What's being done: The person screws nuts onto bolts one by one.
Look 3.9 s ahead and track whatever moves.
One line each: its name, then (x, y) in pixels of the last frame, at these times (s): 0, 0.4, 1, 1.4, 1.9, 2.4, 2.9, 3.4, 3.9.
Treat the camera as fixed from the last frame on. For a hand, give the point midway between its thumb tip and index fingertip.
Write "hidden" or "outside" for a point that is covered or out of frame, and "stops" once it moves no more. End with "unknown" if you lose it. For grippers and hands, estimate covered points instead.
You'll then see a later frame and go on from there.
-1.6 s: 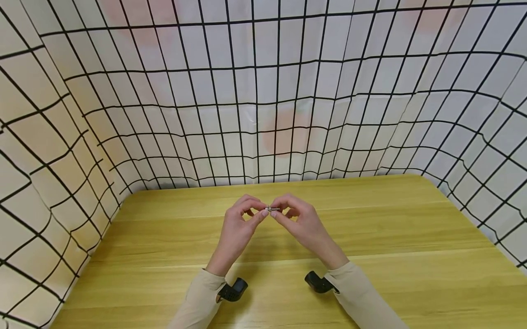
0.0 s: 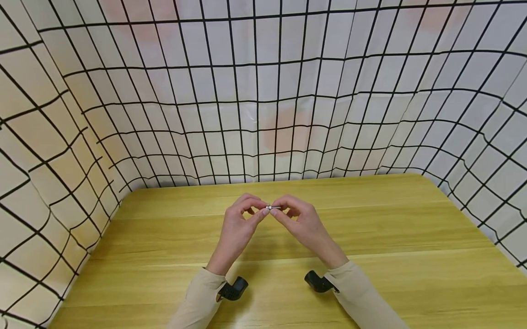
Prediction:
small metal bolt: (273, 207) (271, 207) (271, 207) (269, 209) (270, 211) (270, 215) (269, 219) (269, 223) (269, 226)
small metal nut: (269, 207) (267, 207) (267, 207) (265, 209) (268, 211) (268, 215) (267, 219) (267, 223) (268, 226)
left hand: (279, 208) (277, 207) (277, 207) (275, 209) (277, 210) (277, 215) (276, 218) (275, 222) (276, 224)
right hand: (280, 210) (284, 208) (283, 208) (281, 209) (283, 211) (282, 215) (282, 218) (280, 220) (282, 223)

